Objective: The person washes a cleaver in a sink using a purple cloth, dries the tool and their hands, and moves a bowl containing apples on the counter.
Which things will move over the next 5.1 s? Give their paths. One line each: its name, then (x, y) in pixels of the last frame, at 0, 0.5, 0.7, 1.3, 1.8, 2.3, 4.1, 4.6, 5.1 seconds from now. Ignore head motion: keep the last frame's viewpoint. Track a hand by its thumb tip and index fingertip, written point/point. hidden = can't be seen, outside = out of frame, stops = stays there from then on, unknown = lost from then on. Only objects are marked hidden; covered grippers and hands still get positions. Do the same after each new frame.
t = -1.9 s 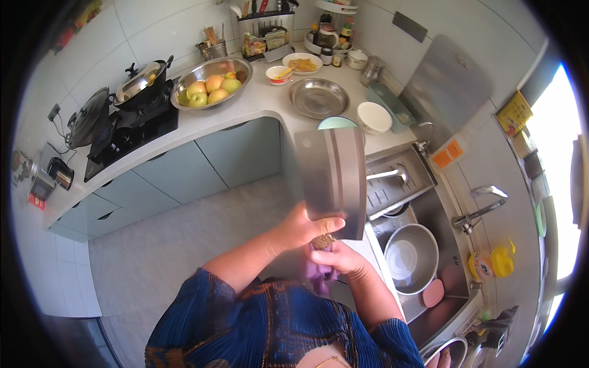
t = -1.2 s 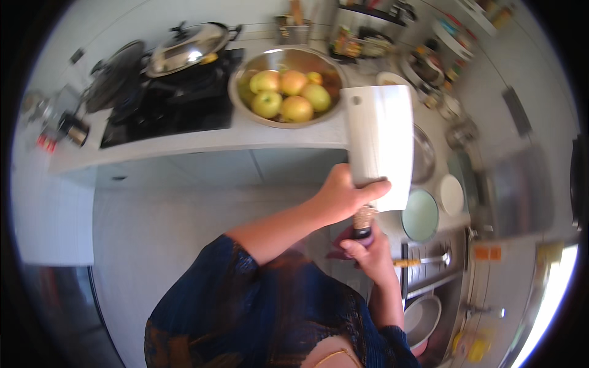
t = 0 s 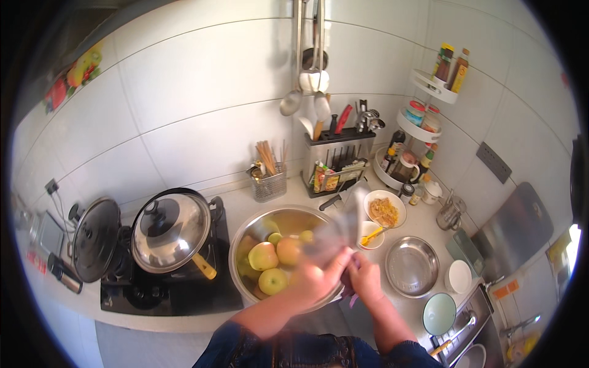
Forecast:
steel cleaver with black handle: (336, 235) (317, 221) (328, 212) (371, 123) (361, 124) (347, 121) hidden hidden hidden
purple cloth: (350, 281) (361, 261) (377, 229) (405, 151) (398, 136) (370, 130) hidden hidden hidden
left hand: (347, 253)/(344, 247) (309, 213)/(311, 213) (325, 206)/(335, 209) (294, 267)/(295, 260) (264, 276)/(264, 269) (265, 279)/(264, 272) outside unknown
right hand: (346, 259)/(349, 260) (347, 271)/(350, 245) (365, 249)/(365, 235) (396, 125)/(400, 117) (380, 118)/(379, 108) (355, 109)/(351, 96) unknown

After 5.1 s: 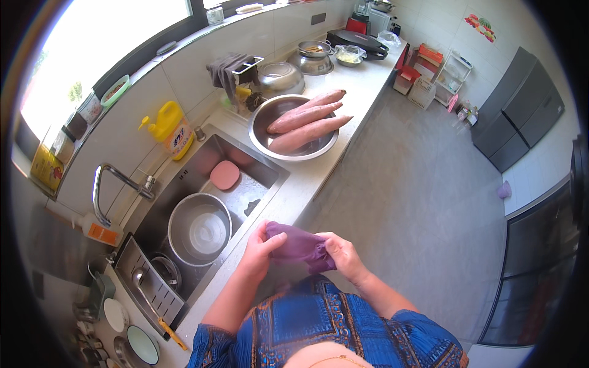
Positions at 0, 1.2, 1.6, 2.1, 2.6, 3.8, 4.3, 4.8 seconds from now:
purple cloth: (299, 247) (355, 154) (338, 152) (288, 172) (285, 157) (321, 45) (325, 46) (316, 32)
dark gray towel: (225, 71) (225, 71) (225, 71) (225, 71) (225, 71) (225, 71) (221, 72) (205, 28)
left hand: (284, 235)/(282, 228) (328, 157)/(331, 161) (316, 161)/(312, 158) (273, 154)/(279, 151) (269, 136)/(276, 134) (206, 96)/(206, 107) (197, 76)/(195, 78) (167, 8)/(164, 6)
right hand: (326, 239)/(314, 238) (368, 131)/(354, 135) (353, 123)/(324, 131) (298, 158)/(282, 148) (291, 159)/(279, 153) (331, 28)/(322, 33) (327, 28)/(326, 32) (314, 10)/(306, 17)

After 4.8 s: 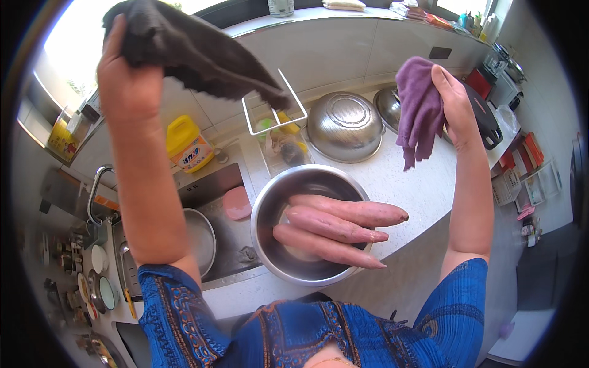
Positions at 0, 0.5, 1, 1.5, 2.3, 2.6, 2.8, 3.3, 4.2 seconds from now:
purple cloth: (419, 109) (271, 75) (207, 60) (259, 87) (262, 92) (260, 95) (260, 95) (258, 93) (243, 100)
dark gray towel: (193, 51) (86, 168) (89, 187) (91, 199) (147, 150) (120, 150) (125, 147) (130, 150) (332, 85)
left hand: (112, 30)/(121, 18) (44, 151)/(48, 137) (45, 178)/(49, 167) (48, 194)/(52, 181) (71, 136)/(89, 111) (59, 137)/(79, 107) (57, 128)/(80, 95) (59, 142)/(81, 109) (332, 57)/(329, 37)
right hand: (435, 59)/(417, 63) (280, 29)/(288, 32) (184, 9)/(183, 22) (254, 42)/(260, 50) (296, 82)/(298, 81) (326, 90)/(323, 86) (299, 74)/(295, 72) (278, 65)/(282, 58) (358, 74)/(318, 97)

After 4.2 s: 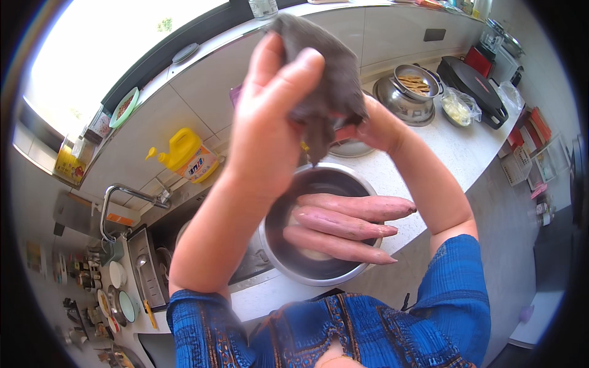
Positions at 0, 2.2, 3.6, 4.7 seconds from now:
left hand: (306, 57)/(307, 35) (228, 339)/(227, 333) outside outside
right hand: (348, 69)/(313, 96) (320, 199)/(338, 157) (174, 346)/(170, 345) (147, 350)/(143, 347)

